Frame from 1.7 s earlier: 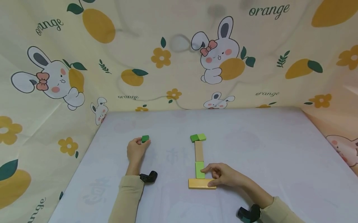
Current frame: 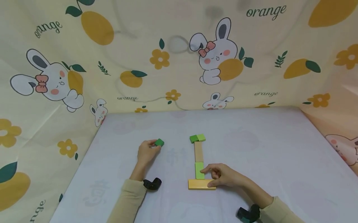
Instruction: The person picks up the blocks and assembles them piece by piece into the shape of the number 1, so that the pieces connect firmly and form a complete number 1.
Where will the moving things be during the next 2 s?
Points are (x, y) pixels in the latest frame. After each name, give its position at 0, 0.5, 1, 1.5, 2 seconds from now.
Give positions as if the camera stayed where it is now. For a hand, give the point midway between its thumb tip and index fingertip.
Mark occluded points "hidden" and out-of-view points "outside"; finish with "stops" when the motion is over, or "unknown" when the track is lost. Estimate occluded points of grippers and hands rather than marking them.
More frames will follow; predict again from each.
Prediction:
dark green cube block: (159, 143) (169, 142) (176, 140) (180, 140) (186, 140)
left hand: (162, 144) (171, 142) (178, 140) (183, 141) (188, 141)

